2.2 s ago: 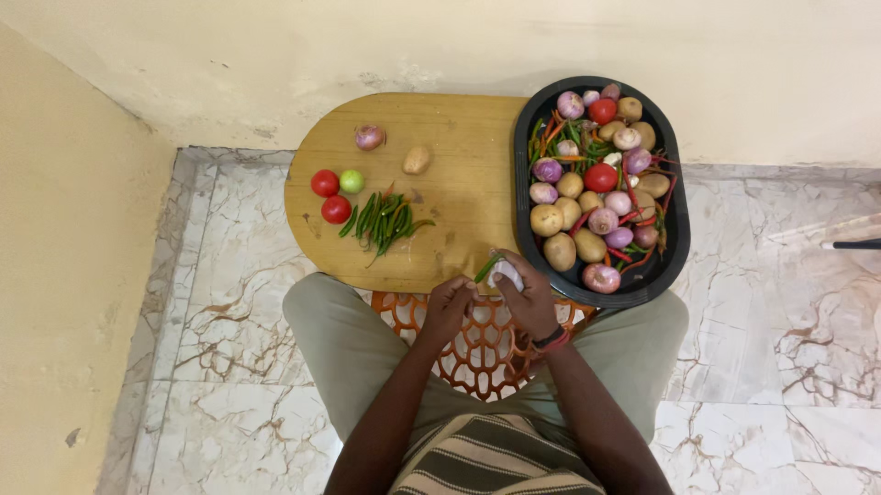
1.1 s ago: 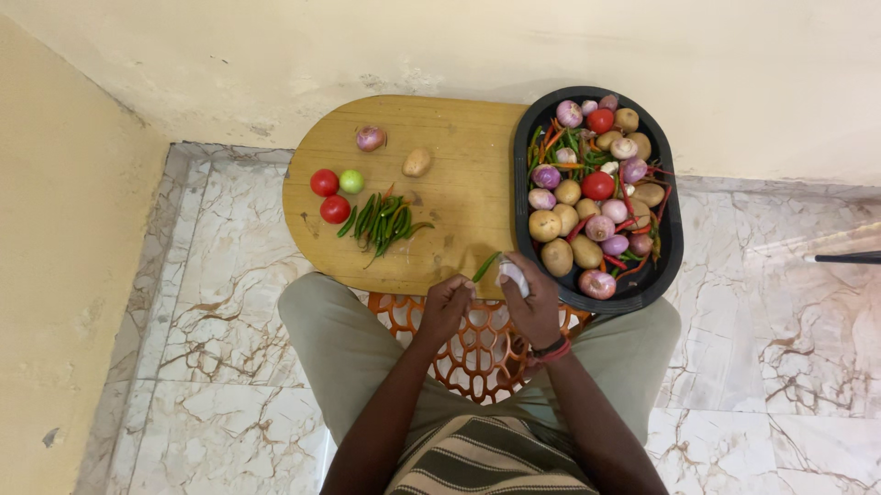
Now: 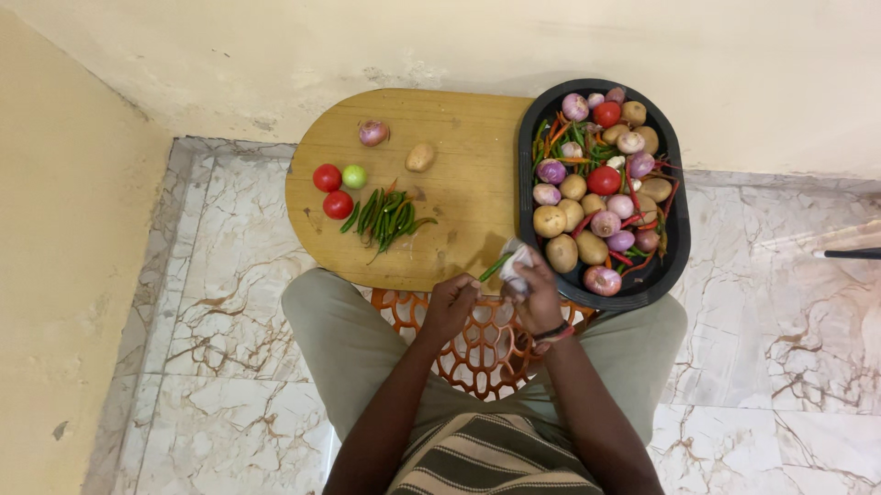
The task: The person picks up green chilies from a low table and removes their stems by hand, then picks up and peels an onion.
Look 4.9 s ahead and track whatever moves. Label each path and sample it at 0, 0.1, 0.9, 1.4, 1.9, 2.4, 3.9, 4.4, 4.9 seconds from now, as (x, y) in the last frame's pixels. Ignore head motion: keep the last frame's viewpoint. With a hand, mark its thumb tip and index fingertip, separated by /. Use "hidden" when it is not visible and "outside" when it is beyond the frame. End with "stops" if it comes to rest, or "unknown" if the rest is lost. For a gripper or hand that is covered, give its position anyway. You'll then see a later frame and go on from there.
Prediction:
small white checked cloth: (516, 265) (499, 280) (513, 269) (571, 261) (638, 219) (618, 144) hidden hidden hidden
curved green chili: (494, 267) (491, 265) (429, 229) (375, 213) hidden hidden hidden hidden hidden
left hand: (476, 283)/(479, 298) (475, 280)/(478, 296) (416, 249)/(422, 265) (368, 223)/(367, 224) (362, 226)/(356, 219) (363, 230)/(358, 216) (366, 220)/(361, 209) (385, 231)/(381, 224) (393, 241)/(392, 235)
right hand: (518, 262)/(510, 251) (498, 280)/(490, 264) (509, 273)/(508, 255) (568, 260)/(572, 241) (644, 218)/(644, 204) (604, 148)/(615, 139) (533, 166)/(554, 158) (548, 174)/(559, 173) (555, 160)/(562, 161)

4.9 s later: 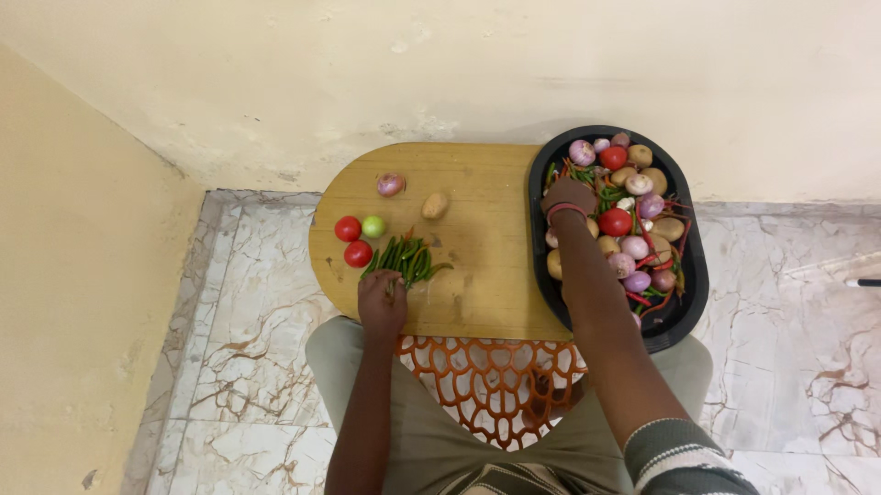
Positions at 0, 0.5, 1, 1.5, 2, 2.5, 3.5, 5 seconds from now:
small white checked cloth: hidden (566, 196) (498, 307) (508, 300) (506, 300) (492, 285) (490, 306) (491, 315)
slender green chili: hidden hidden (480, 317) (467, 285) (468, 294) (474, 303) (482, 289) (481, 305)
left hand: (400, 281)/(399, 276) (416, 285)/(414, 275) (471, 327)/(473, 318) (450, 304)/(454, 307) (457, 313)/(464, 306) (459, 317)/(467, 315) (459, 315)/(470, 314) (471, 326)/(465, 337)
right hand: (553, 194)/(560, 194) (548, 197)/(550, 202) (488, 323)/(482, 318) (518, 307)/(511, 285) (497, 308)/(498, 290) (500, 297)/(494, 264) (474, 331)/(459, 312) (497, 311)/(482, 287)

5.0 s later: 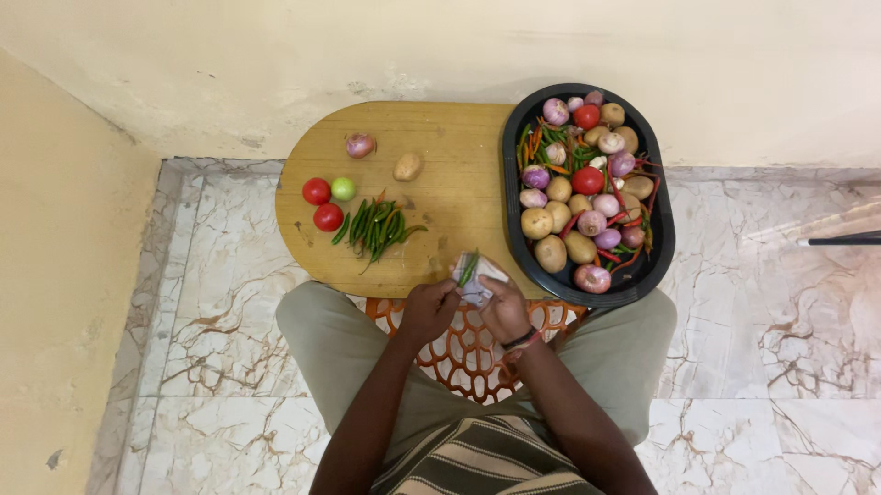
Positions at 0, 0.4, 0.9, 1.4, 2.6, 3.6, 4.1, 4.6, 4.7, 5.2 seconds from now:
small white checked cloth: (478, 279) (495, 267) (465, 292) (459, 296) (481, 272) (467, 272) (461, 279) (466, 274) (482, 264) (489, 258)
slender green chili: (468, 269) (474, 270) (469, 260) (470, 264) (465, 282) (451, 277) (448, 275) (449, 279) (454, 276) (451, 263)
left hand: (458, 290)/(452, 301) (457, 295)/(453, 305) (452, 291)/(458, 294) (448, 291)/(456, 298) (452, 294)/(445, 310) (440, 284)/(437, 295) (436, 279)/(434, 295) (436, 289)/(431, 305) (438, 288)/(435, 305) (435, 276)/(445, 277)
right hand: (483, 274)/(469, 253) (499, 269)/(492, 246) (472, 293)/(456, 272) (473, 303)/(452, 277) (494, 274)/(474, 246) (477, 276)/(459, 246) (468, 274)/(450, 250) (475, 282)/(455, 250) (494, 275)/(473, 239) (487, 264)/(488, 236)

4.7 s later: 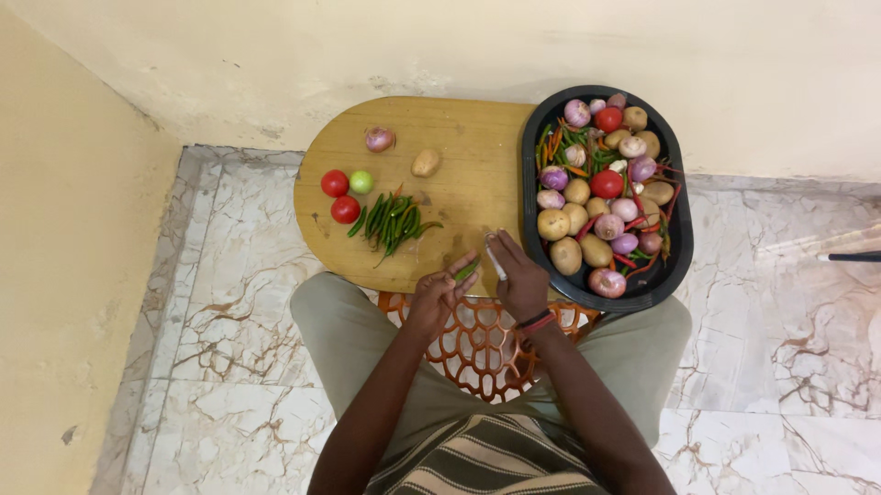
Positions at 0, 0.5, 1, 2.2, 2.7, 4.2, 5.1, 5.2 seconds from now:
small white checked cloth: (496, 260) (503, 254) (485, 272) (509, 252) (482, 269) (487, 283) (550, 261) (559, 264)
slender green chili: (467, 271) (464, 258) (478, 254) (470, 252) (484, 254) (477, 285) (374, 219) (366, 217)
left hand: (450, 282)/(446, 299) (447, 270)/(458, 271) (476, 283)/(479, 291) (473, 281)/(477, 285) (477, 288)/(480, 288) (467, 283)/(470, 296) (374, 233)/(383, 244) (370, 227)/(379, 239)
right hand: (507, 271)/(488, 235) (501, 260)/(503, 232) (518, 264)/(483, 261) (527, 243)/(508, 230) (485, 264)/(478, 246) (477, 293)/(470, 280) (540, 261)/(538, 255) (551, 262)/(548, 253)

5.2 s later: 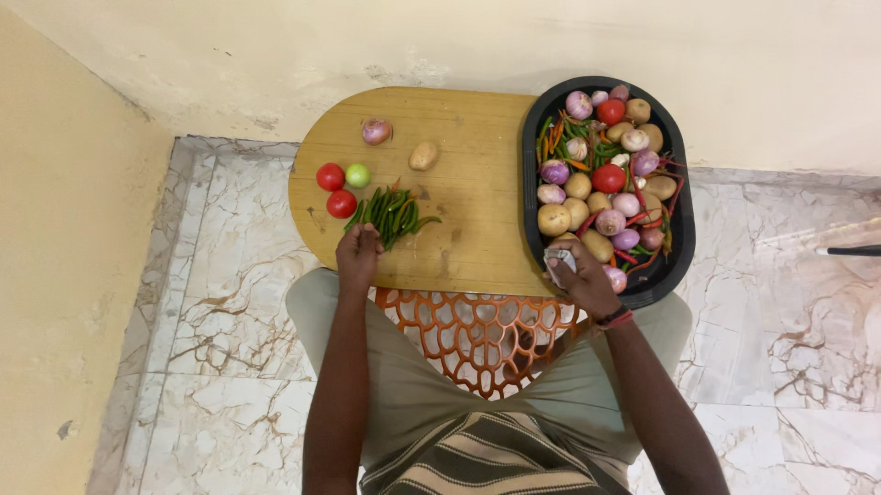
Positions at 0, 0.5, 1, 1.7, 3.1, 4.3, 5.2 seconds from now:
small white checked cloth: (559, 263) (580, 232) (689, 151) hidden (603, 132) (600, 142) hidden
left hand: (369, 225)/(378, 237) (376, 229)/(369, 229) (372, 230)/(367, 226) (385, 227)/(385, 224) (392, 233)/(391, 232) stops
right hand: (551, 261)/(548, 252) (570, 227)/(576, 208) (673, 152)/(680, 148) (569, 156)/(582, 139) (596, 140)/(600, 134) (594, 137)/(595, 144) (540, 149)/(541, 147)

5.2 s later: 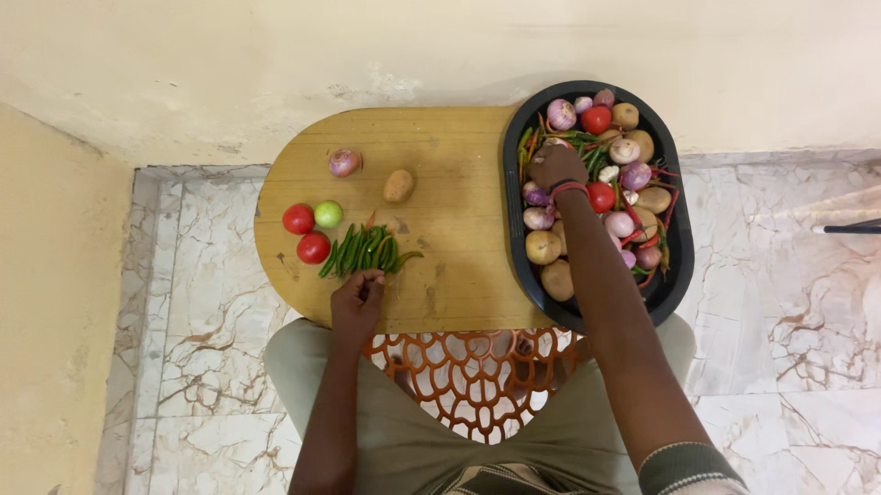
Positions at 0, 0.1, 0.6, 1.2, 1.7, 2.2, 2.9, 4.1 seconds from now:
small white checked cloth: hidden hidden hidden hidden hidden hidden (572, 145) (481, 330)
left hand: (381, 281)/(382, 277) (381, 281)/(381, 277) (383, 282)/(382, 278) (385, 281)/(385, 279) (388, 281)/(389, 279) (389, 283)/(392, 279) (412, 291)/(414, 290) (470, 309)/(482, 299)
right hand: (535, 163)/(536, 159) (531, 162)/(536, 159) (529, 146)/(538, 145) (531, 148)/(537, 147) (529, 140)/(538, 141) (525, 156)/(526, 156) (555, 147)/(558, 143) (483, 324)/(472, 310)

